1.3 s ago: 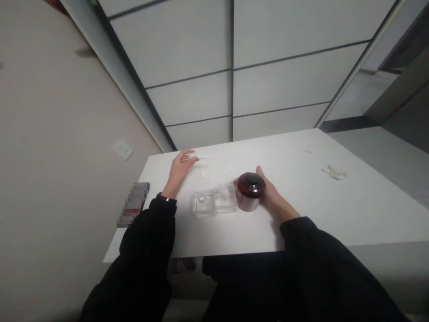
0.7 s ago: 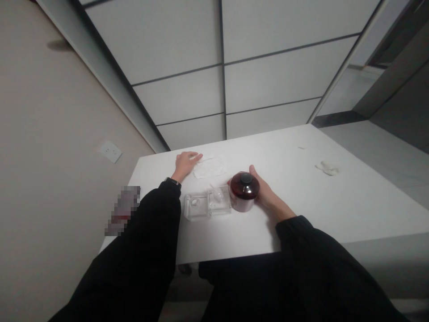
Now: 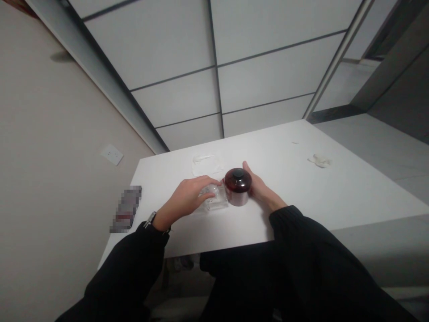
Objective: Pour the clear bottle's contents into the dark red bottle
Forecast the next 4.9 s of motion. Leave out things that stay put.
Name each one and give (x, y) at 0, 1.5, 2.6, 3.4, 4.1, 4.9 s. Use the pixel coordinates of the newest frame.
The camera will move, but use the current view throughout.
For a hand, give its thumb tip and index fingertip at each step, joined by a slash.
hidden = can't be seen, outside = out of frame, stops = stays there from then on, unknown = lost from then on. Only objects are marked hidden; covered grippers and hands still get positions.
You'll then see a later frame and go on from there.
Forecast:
clear stopper with stem: (212, 190) (211, 190) (202, 179) (190, 164) (203, 165) (200, 166)
left hand: (214, 193)/(219, 186) (212, 195)/(220, 167) (207, 185)/(209, 166) (194, 166)/(190, 162) (202, 171)/(202, 161) (193, 168)/(195, 169)

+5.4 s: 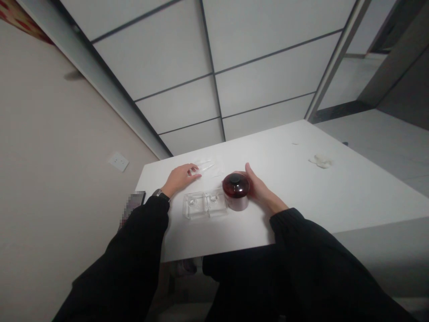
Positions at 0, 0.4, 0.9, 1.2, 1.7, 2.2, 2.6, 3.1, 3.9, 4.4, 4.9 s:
small black cap: (236, 179) (236, 179) (236, 179) (236, 179) (236, 179) (236, 179) (237, 179) (238, 179) (241, 161) (236, 160) (237, 165)
left hand: (200, 176)/(198, 171) (198, 175)/(199, 171) (200, 175)/(199, 171) (199, 173)/(198, 171) (201, 173)/(200, 170) (229, 173)/(238, 166) (246, 185)/(250, 186) (239, 188)/(242, 177) (245, 169)/(242, 164) (235, 166)/(241, 165) (241, 174)/(244, 168)

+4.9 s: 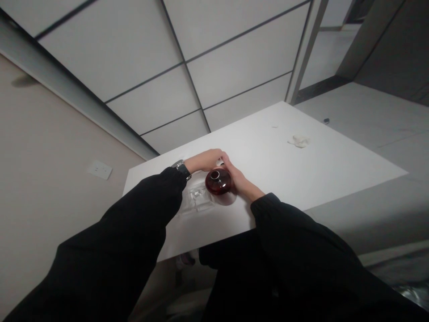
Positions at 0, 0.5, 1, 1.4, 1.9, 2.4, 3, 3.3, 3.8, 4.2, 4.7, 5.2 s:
dark red round bottle: (221, 186) (224, 187) (224, 212) (218, 213) (212, 214) stops
small black cap: (220, 158) (222, 163) (223, 168) stops
clear square glass bottle: (187, 203) (187, 203) (186, 206) (182, 219) (183, 229) (179, 223) (179, 218) (179, 217) stops
left hand: (223, 167)/(226, 160) (178, 213)/(163, 185) (189, 216)/(177, 198) (186, 229)/(174, 210) (184, 248)/(169, 216) (182, 239)/(169, 203) (184, 235)/(172, 194) (185, 234)/(176, 191) (184, 236)/(179, 190) stops
right hand: (222, 153)/(210, 174) (229, 154)/(218, 176) (222, 176)/(213, 211) (216, 179)/(207, 212) (218, 178)/(203, 210) (213, 183)/(202, 208) stops

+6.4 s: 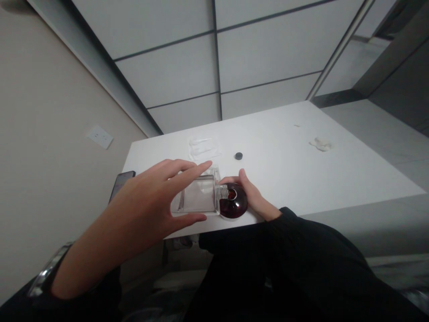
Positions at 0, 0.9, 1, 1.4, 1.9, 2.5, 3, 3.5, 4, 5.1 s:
left hand: (208, 210)/(209, 168) (209, 208)/(211, 168) (209, 209)/(210, 168) (208, 210)/(211, 169) (207, 210)/(211, 169) (207, 208)/(210, 172) (207, 211)/(208, 174) (205, 206)/(210, 179) (207, 205)/(212, 180) (208, 202)/(215, 179)

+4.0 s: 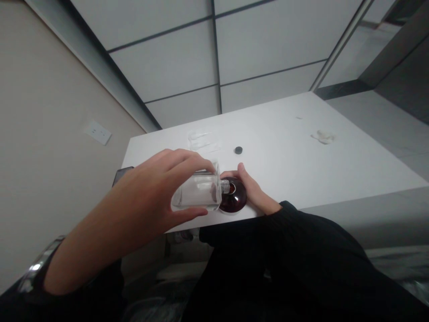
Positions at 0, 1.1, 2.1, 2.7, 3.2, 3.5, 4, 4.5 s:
clear square glass bottle: (198, 190) (201, 188) (203, 186) (206, 186) (208, 186) (212, 186) (216, 185) (217, 185)
left hand: (206, 199)/(211, 174) (207, 196)/(214, 173) (210, 201)/(220, 173) (213, 198)/(228, 172) (221, 198)/(228, 176) (220, 199)/(232, 181) (224, 200)/(238, 181) (220, 197)/(239, 184)

